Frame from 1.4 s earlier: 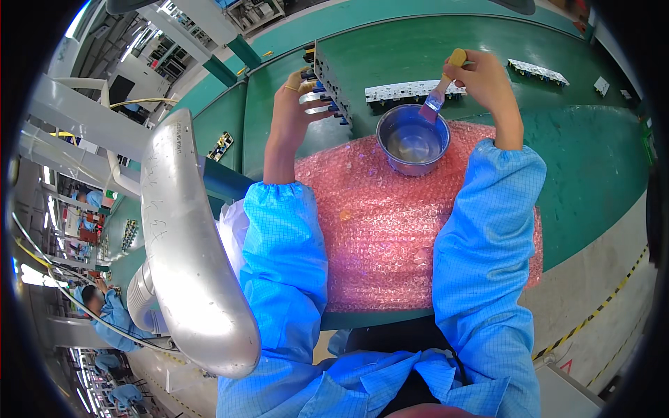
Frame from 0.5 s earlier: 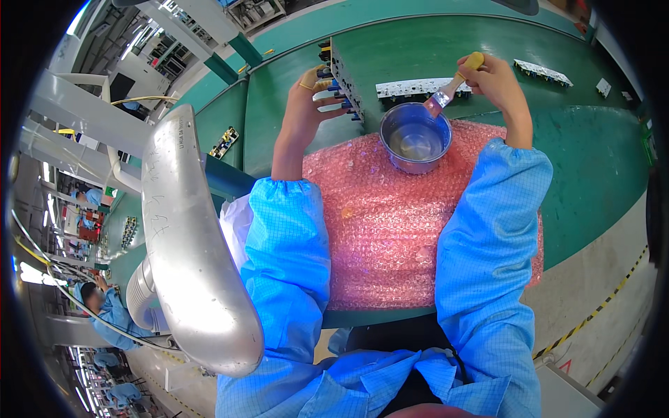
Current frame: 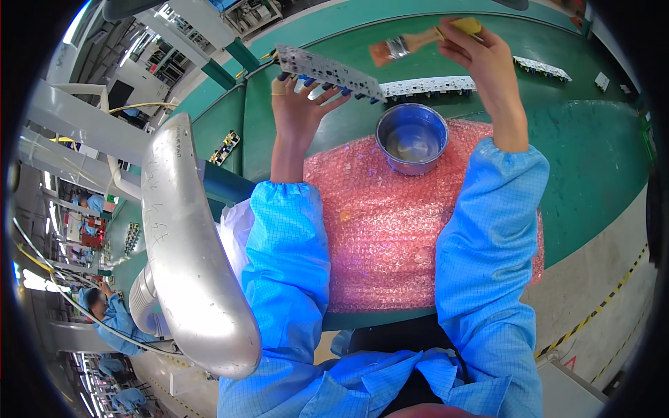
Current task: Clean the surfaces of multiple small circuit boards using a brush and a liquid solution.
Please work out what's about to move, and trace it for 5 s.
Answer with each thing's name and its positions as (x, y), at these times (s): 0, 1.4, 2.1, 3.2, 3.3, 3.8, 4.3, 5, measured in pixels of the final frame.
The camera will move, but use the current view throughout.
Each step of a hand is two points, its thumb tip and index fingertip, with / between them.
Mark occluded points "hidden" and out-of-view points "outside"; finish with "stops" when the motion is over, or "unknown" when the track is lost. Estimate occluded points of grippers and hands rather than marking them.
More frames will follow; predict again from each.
yellow-handled brush: (423, 40) (431, 47) (409, 20) (435, 41) (462, 44) (429, 53) (427, 32) (410, 44)
long white circuit board: (330, 74) (330, 61) (352, 65) (346, 61) (343, 59) (314, 57) (327, 56) (332, 57)
left hand: (289, 73)/(313, 68) (271, 77)/(304, 46) (293, 74)/(328, 51) (269, 76)/(316, 42) (268, 76)/(314, 41) (256, 77)/(292, 52) (260, 75)/(299, 50) (273, 73)/(310, 56)
right hand: (450, 27)/(443, 22) (447, 34)/(445, 32) (447, 15)/(438, 12) (461, 31)/(455, 28) (474, 35)/(470, 31) (445, 53)/(437, 42) (432, 43)/(426, 31) (415, 49)/(407, 35)

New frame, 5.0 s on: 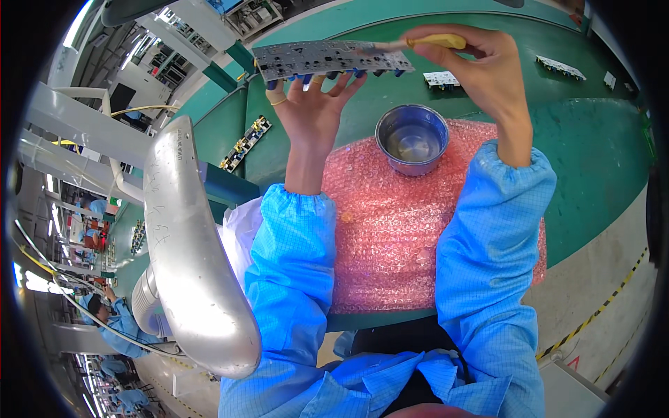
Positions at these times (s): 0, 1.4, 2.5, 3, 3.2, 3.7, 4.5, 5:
yellow-handled brush: (411, 44) (368, 51) (383, 43) (457, 50) (464, 45) (455, 44) (450, 49) (441, 53)
long white circuit board: (333, 59) (357, 66) (360, 61) (338, 50) (346, 53) (379, 96) (393, 98) (393, 98)
long white circuit board: (246, 143) (246, 143) (246, 143) (246, 143) (246, 143) (246, 143) (275, 135) (296, 140)
left hand: (274, 74)/(312, 57) (311, 73)/(334, 57) (310, 73)/(330, 53) (259, 74)/(295, 47) (261, 77)/(294, 58) (322, 107)/(328, 100) (308, 118)/(294, 113) (322, 130)/(305, 130)
right hand: (416, 49)/(408, 35) (382, 56)/(373, 37) (417, 23)/(408, 20) (473, 38)/(471, 39) (481, 33)/(479, 32) (470, 32)/(468, 30) (462, 37)/(462, 33) (452, 39)/(452, 33)

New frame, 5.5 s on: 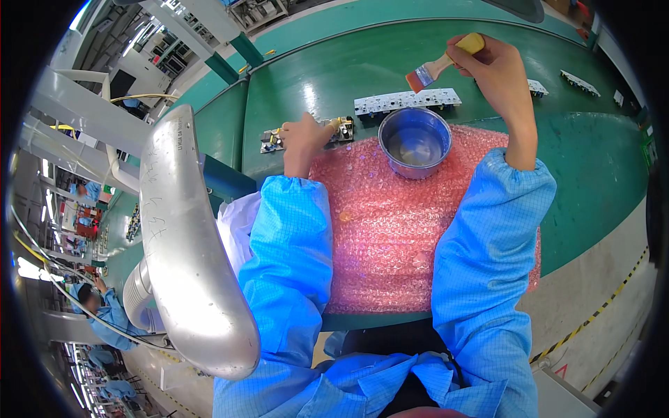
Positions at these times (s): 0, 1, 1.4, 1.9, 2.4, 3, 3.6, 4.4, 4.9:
yellow-handled brush: (444, 62) (430, 109) (432, 111) (440, 85) (441, 94) (458, 82) (474, 67) (380, 48) (440, 42)
long white circuit board: (307, 135) (328, 80) (322, 63) (328, 56) (334, 59) (339, 62) (346, 56) (378, 62) (382, 58)
left hand: (335, 127)/(310, 123) (320, 79)/(325, 81) (287, 69)/(312, 69) (280, 65)/(311, 65) (289, 65)/(320, 66) (298, 66)/(328, 68) (298, 67)/(335, 66) (323, 69)/(357, 55) (300, 70)/(345, 51)
right hand: (454, 50)/(454, 45) (433, 98)/(433, 93) (433, 102)/(432, 95) (444, 71)/(444, 67) (442, 75)/(439, 67) (459, 66)/(456, 63) (481, 53)/(478, 48) (412, 32)/(402, 26) (464, 32)/(457, 28)

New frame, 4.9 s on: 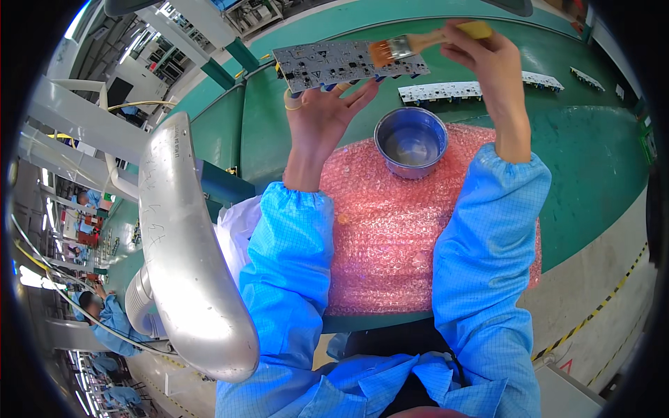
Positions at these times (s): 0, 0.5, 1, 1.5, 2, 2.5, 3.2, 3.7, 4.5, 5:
yellow-handled brush: (429, 41) (458, 45) (426, 28) (377, 38) (458, 37) (447, 43) (438, 42) (429, 49) (416, 31) (392, 43)
long white circuit board: (351, 63) (348, 60) (360, 66) (371, 70) (360, 64) (349, 57) (351, 55) (335, 55) (348, 57) (364, 59)
left hand: (292, 76)/(335, 54) (270, 77)/(325, 53) (301, 74)/(344, 58) (323, 73)/(364, 57) (286, 73)/(334, 51) (275, 72)/(330, 49) (279, 71)/(331, 51) (279, 73)/(324, 53) (295, 72)/(335, 58) (311, 71)/(346, 60)
right hand: (452, 29)/(446, 26) (477, 37)/(474, 31) (455, 21)/(449, 16) (413, 25)/(406, 22) (483, 31)/(481, 26) (460, 47)/(456, 34) (448, 46)/(444, 36) (433, 53)/(427, 40) (420, 45)/(416, 31) (404, 50)/(399, 31)

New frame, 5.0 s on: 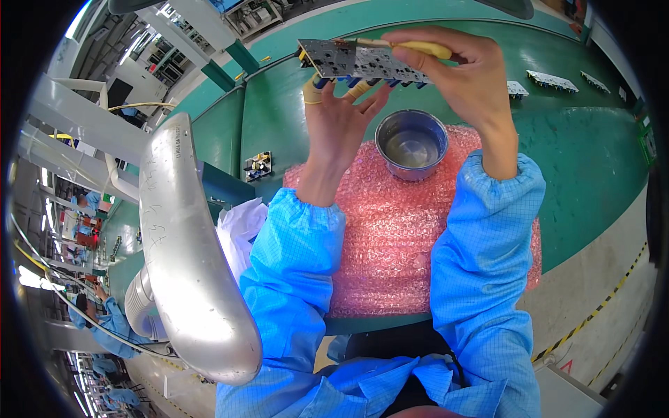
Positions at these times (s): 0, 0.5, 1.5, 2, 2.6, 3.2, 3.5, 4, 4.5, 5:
yellow-handled brush: (392, 45) (402, 58) (388, 48) (429, 47) (448, 52) (439, 50) (428, 49) (439, 55) (436, 54) (445, 55)
long white circuit board: (364, 62) (356, 65) (369, 68) (339, 92) (409, 102) stops
left hand: (310, 73)/(344, 62) (314, 73)/(342, 62) (325, 75)/(354, 63) (290, 91)/(319, 86) (337, 113)/(336, 122) (218, 376)/(284, 357) (227, 394)/(276, 362) (252, 367)/(296, 346) (262, 383)/(312, 364) (285, 378)/(347, 363)
right hand: (404, 53)/(399, 33) (402, 62)/(394, 43) (420, 28)/(412, 27) (444, 37)/(449, 30) (458, 42)/(461, 38) (449, 44)/(455, 37) (443, 42)/(448, 36) (448, 45)/(452, 41) (444, 43)/(449, 38) (453, 47)/(457, 44)

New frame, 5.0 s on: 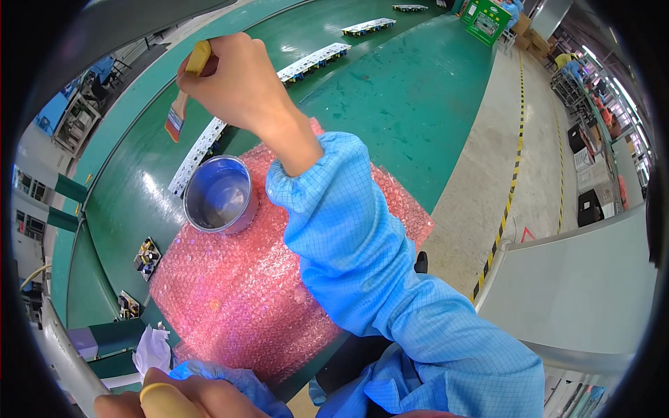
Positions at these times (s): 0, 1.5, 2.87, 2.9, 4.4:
yellow-handled brush: (186, 93) (200, 103) (196, 161) (197, 162) (199, 138)
small square circuit board: (147, 258) (159, 246) (102, 202) (102, 204) (112, 186)
right hand: (189, 80)/(195, 71) (197, 84)/(199, 76) (188, 147)/(187, 141) (189, 151)/(188, 145) (189, 131)/(191, 128)

